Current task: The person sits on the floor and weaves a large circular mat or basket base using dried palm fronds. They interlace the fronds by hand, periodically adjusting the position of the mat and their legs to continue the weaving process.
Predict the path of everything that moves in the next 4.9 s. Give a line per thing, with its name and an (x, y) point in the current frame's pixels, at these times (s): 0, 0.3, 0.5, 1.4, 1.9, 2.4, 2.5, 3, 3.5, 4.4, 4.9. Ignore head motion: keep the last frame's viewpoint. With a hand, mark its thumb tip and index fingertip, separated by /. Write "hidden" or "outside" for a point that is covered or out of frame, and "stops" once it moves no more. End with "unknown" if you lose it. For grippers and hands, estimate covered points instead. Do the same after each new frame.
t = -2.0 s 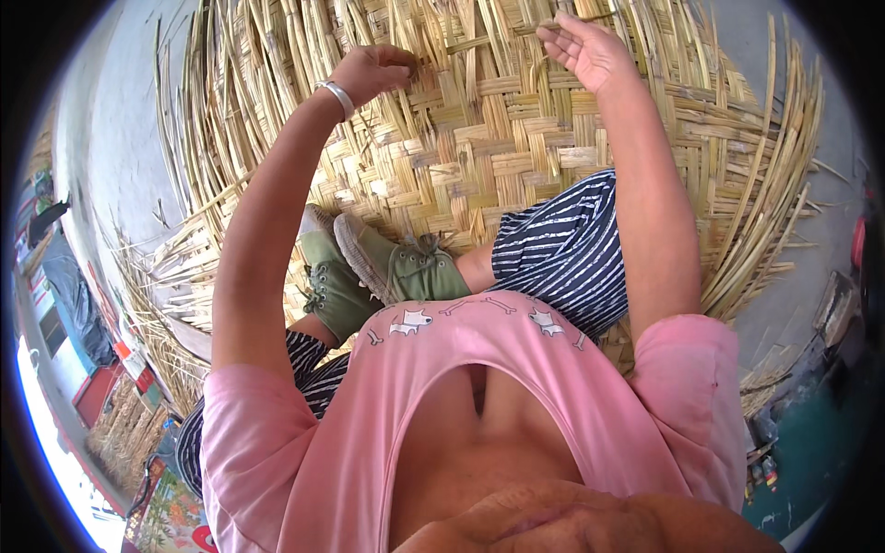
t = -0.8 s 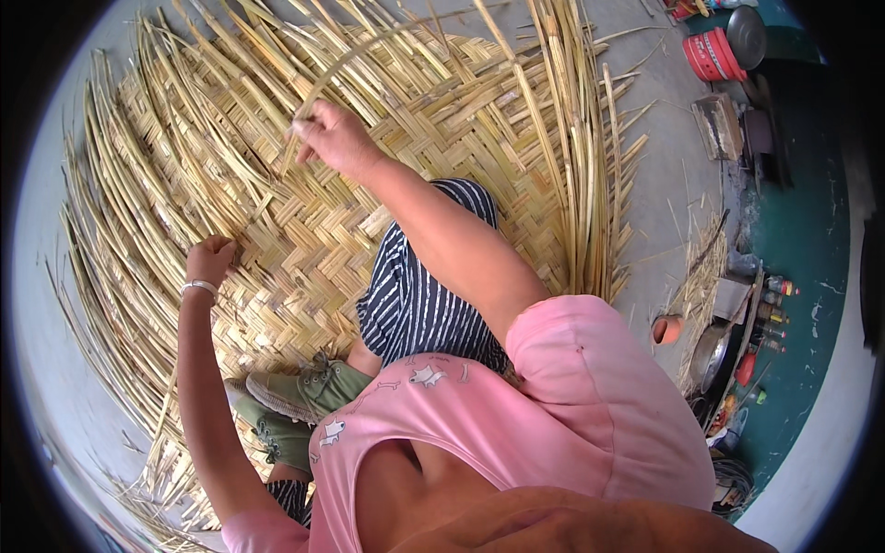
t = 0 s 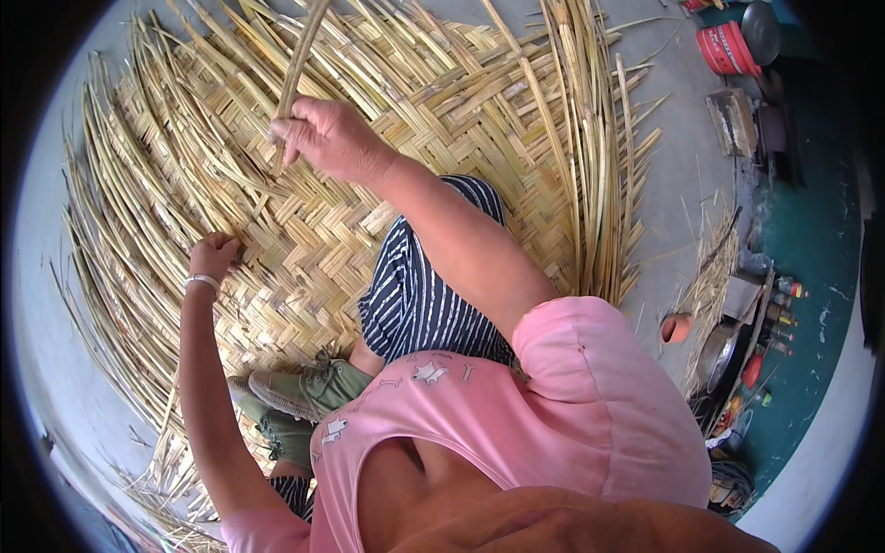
long dried palm frond strip: (304, 48) (345, 92) (370, 101) (261, 198) (264, 197) (270, 212) (267, 218) (266, 220) (277, 210) (286, 200) (280, 209)
left hand: (235, 239)/(235, 241) (233, 237)/(233, 239) (231, 234)/(230, 235) (256, 207)/(223, 204) (284, 205)/(222, 199) (277, 213)/(231, 210) (269, 211)/(231, 214) (274, 205)/(239, 221) (276, 209)/(229, 217) (323, 147)/(316, 152) (315, 154)/(310, 157)
right hand: (273, 126)/(272, 132) (361, 68)/(350, 75) (402, 69)/(393, 72) (327, 128)/(326, 114) (314, 130)/(324, 127) (331, 147)/(338, 143) (325, 154)/(339, 148) (321, 159)/(334, 150) (321, 159)/(334, 152) (349, 97)/(356, 86) (335, 105)/(336, 89)

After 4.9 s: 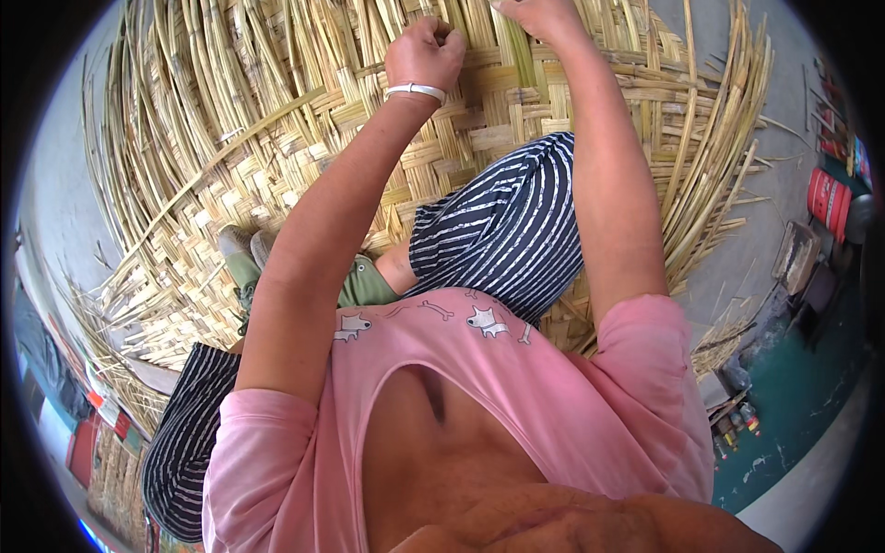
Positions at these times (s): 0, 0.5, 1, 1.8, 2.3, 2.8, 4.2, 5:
left hand: (457, 35)/(446, 35) (463, 35)/(455, 36) (465, 35)/(457, 36) (458, 36)/(452, 33) (461, 41)/(462, 33) (455, 43)/(460, 31) (533, 30)/(521, 31) (530, 30)/(522, 40)
right hand: (503, 3)/outside (522, 6)/outside outside outside outside (551, 40)/(552, 35) outside (546, 10)/(546, 2)

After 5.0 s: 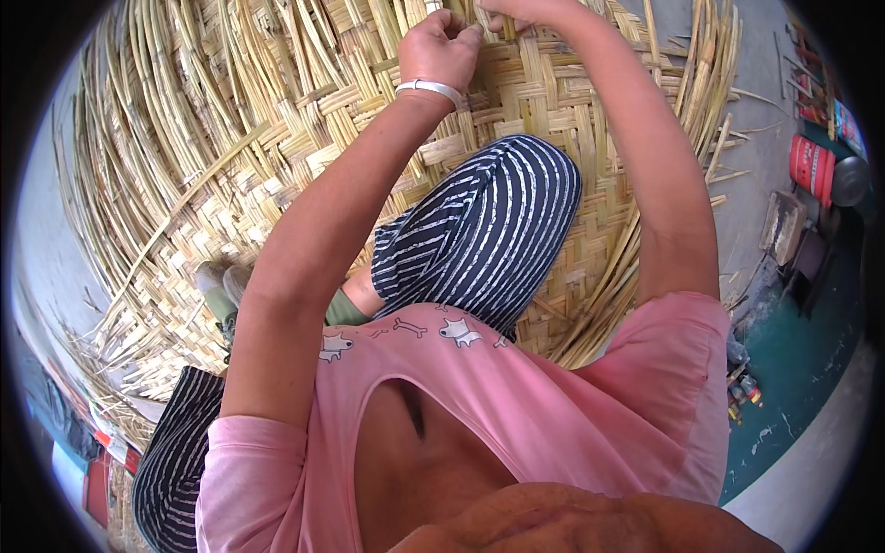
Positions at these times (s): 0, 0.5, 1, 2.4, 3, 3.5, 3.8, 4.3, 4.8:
long dried palm frond strip: (329, 91) (331, 89) (328, 90) (368, 76) (378, 70) stops
left hand: (478, 31)/(471, 42) (474, 28)/(470, 35) (478, 40)/(484, 31) (556, 40)/(539, 32) (534, 26)/(521, 24) (541, 31)/(530, 26) (540, 39)/(542, 35) (540, 37)/(541, 33) (528, 67)/(544, 50)
right hand: (495, 7)/outside (481, 5)/outside (513, 3)/outside (653, 29)/(646, 24) (575, 12)/outside (598, 14)/outside (615, 5)/outside (643, 38)/(642, 32) (639, 50)/(641, 41)

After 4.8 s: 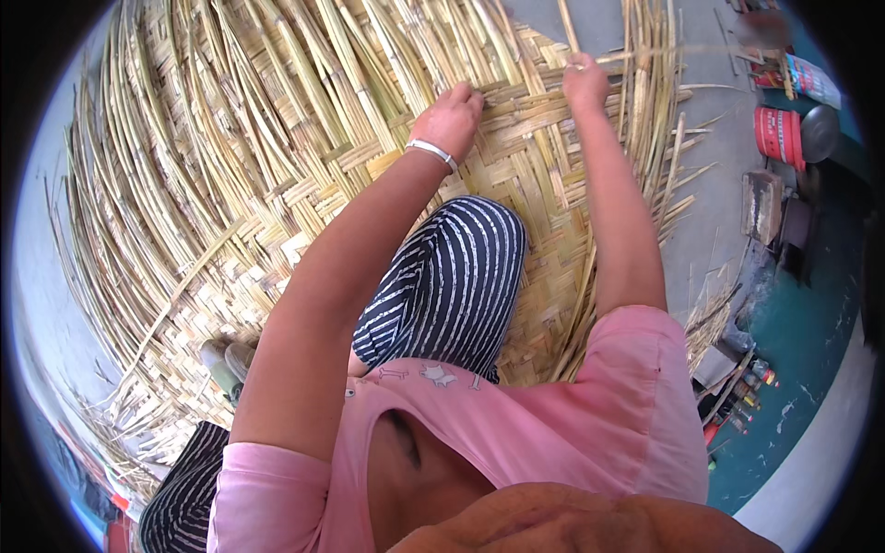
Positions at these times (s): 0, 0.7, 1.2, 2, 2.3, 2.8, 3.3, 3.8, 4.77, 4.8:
long dried palm frond strip: (332, 151) (285, 170) (286, 166) (274, 199) (277, 190) (272, 185) (282, 168) (276, 177) (263, 184) (265, 182)
left hand: (465, 121)/(477, 100) (208, 227)/(211, 222) (176, 257)/(184, 242) (182, 205)/(179, 186) (179, 189)/(143, 174) (185, 184)/(186, 182) (183, 179)/(185, 180) (141, 201)/(166, 201) (169, 194)/(181, 182) (167, 196)/(177, 185)
right hand: (570, 72)/(571, 61) (325, 173)/(310, 149) (317, 169)/(312, 153) (248, 210)/(242, 196) (233, 207)/(234, 192) (235, 205)/(232, 181) (241, 185)/(250, 180) (233, 184)/(233, 176) (218, 210)/(222, 208) (221, 207)/(225, 205)

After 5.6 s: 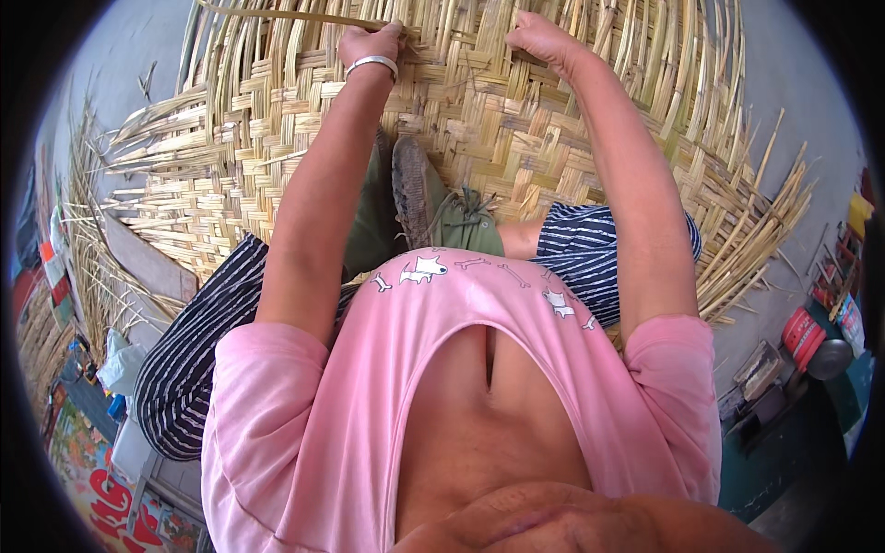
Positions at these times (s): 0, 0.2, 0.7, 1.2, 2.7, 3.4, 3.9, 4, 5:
long dried palm frond strip: (548, 65) (545, 68) (538, 56) (536, 58) (558, 61) (566, 78) (565, 81) (564, 80) (502, 66)
left hand: (400, 22)/(389, 28) (398, 28)/(386, 35) (431, 17)/(419, 17) (462, 18)/(436, 7) (458, 39)/(433, 24) (454, 40)/(434, 30) (443, 36)/(434, 27) (443, 35)/(438, 21) (302, 2)/outside
right hand: (509, 40)/(515, 37) (500, 45)/(496, 37) (482, 35)/(498, 27) (477, 36)/(505, 31) (497, 27)/(495, 24) (523, 65)/(537, 63) (520, 74)/(531, 75) (524, 74)/(531, 73) (399, 51)/(396, 33)

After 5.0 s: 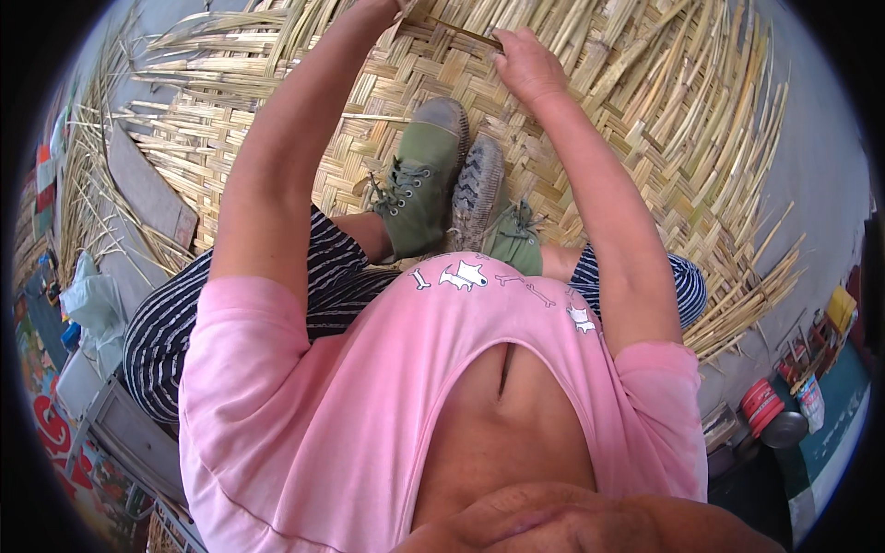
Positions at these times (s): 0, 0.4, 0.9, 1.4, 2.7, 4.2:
left hand: outside outside outside outside (457, 1)/(450, 3) unknown
right hand: (494, 54)/(496, 37) (494, 34)/(506, 36) (510, 34)/(522, 43) (515, 38)/(525, 52) (507, 44)/(507, 35) (530, 160)/(528, 132)

